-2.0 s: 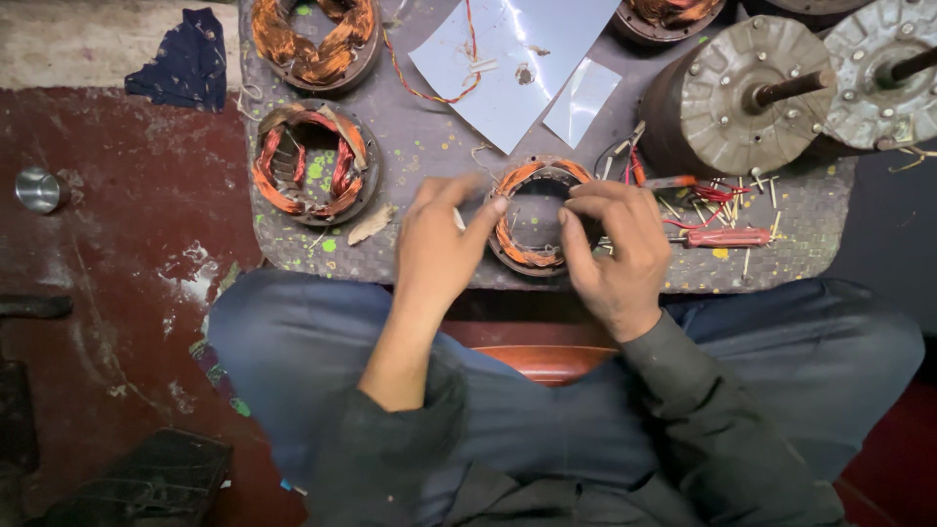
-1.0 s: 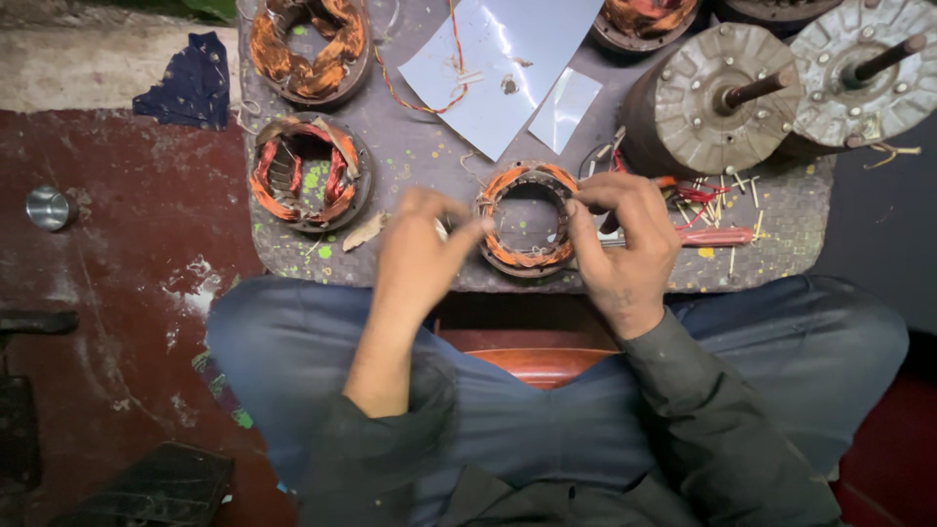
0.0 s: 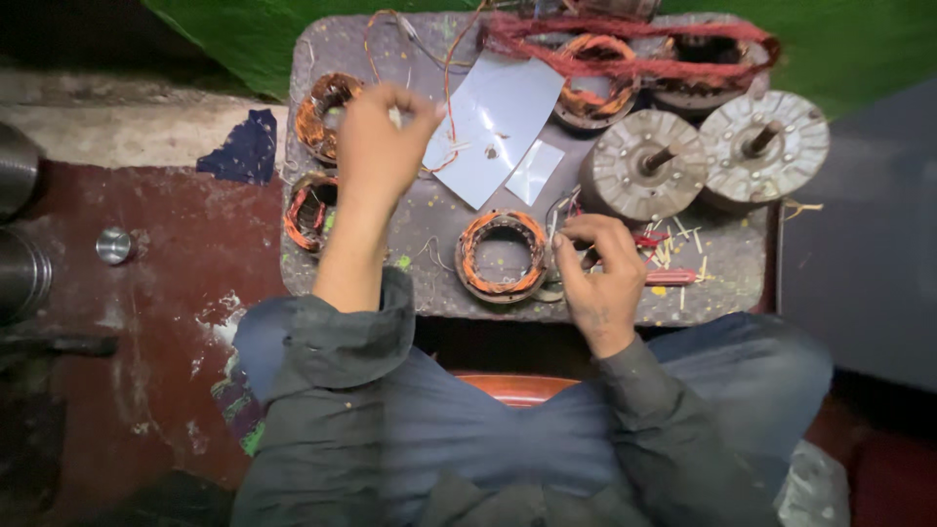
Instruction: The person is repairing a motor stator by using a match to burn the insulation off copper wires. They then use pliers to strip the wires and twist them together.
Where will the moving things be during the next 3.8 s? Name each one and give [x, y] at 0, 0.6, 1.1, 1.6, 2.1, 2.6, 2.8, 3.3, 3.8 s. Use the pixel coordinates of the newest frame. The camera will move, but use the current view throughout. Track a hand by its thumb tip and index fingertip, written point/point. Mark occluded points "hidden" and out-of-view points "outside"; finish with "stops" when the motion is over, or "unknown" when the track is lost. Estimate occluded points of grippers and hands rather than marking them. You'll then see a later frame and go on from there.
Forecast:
stator with thin orange copper winding: [502, 256] [502, 256] [528, 245] [540, 232] [530, 229] [513, 235] [509, 231] [528, 230] [529, 228]
colourful matchbox: hidden hidden [645, 263] [622, 250] [618, 250] stops
curled translucent plastic insulation strip: hidden hidden hidden hidden hidden [503, 228] [509, 242] [578, 252] [687, 203]
short piece of pale binding string: [406, 150] [410, 72] stops
left hand: [444, 101]/[424, 99] [504, 272]/[504, 203] [550, 287]/[536, 260] [531, 287]/[528, 278] [526, 281]/[525, 273] [515, 271]/[493, 211] [518, 269]/[493, 209] [526, 302]/[514, 236] [525, 291]/[519, 245]
right hand: [562, 238]/[570, 232] [499, 313]/[507, 270] [628, 275]/[644, 238] [611, 254]/[620, 225] [558, 222]/[564, 198] [529, 218]/[527, 209] [543, 229]/[533, 213] [610, 227]/[612, 213] [733, 177]/[752, 169]

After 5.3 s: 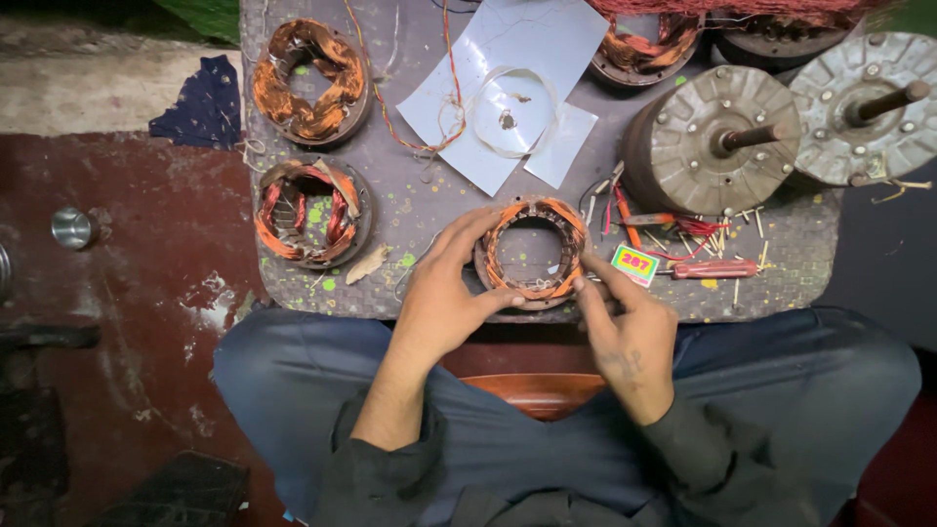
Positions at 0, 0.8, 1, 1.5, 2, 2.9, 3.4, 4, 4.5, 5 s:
left hand: [520, 301]/[497, 212] [570, 265]/[512, 189] [592, 249]/[529, 176] [569, 239]/[536, 185] [559, 244]/[539, 185] [541, 239]/[542, 180] [561, 241]/[539, 186] [553, 243]/[537, 187] [531, 307]/[540, 198] [541, 289]/[534, 194]
right hand: [583, 281]/[589, 256] [624, 253]/[615, 244] [625, 247]/[616, 234] [615, 244]/[607, 231] [595, 256]/[586, 243] [567, 283]/[562, 249] [649, 257]/[629, 235] [643, 242]/[630, 223] [614, 253]/[615, 229] [597, 265]/[597, 235]

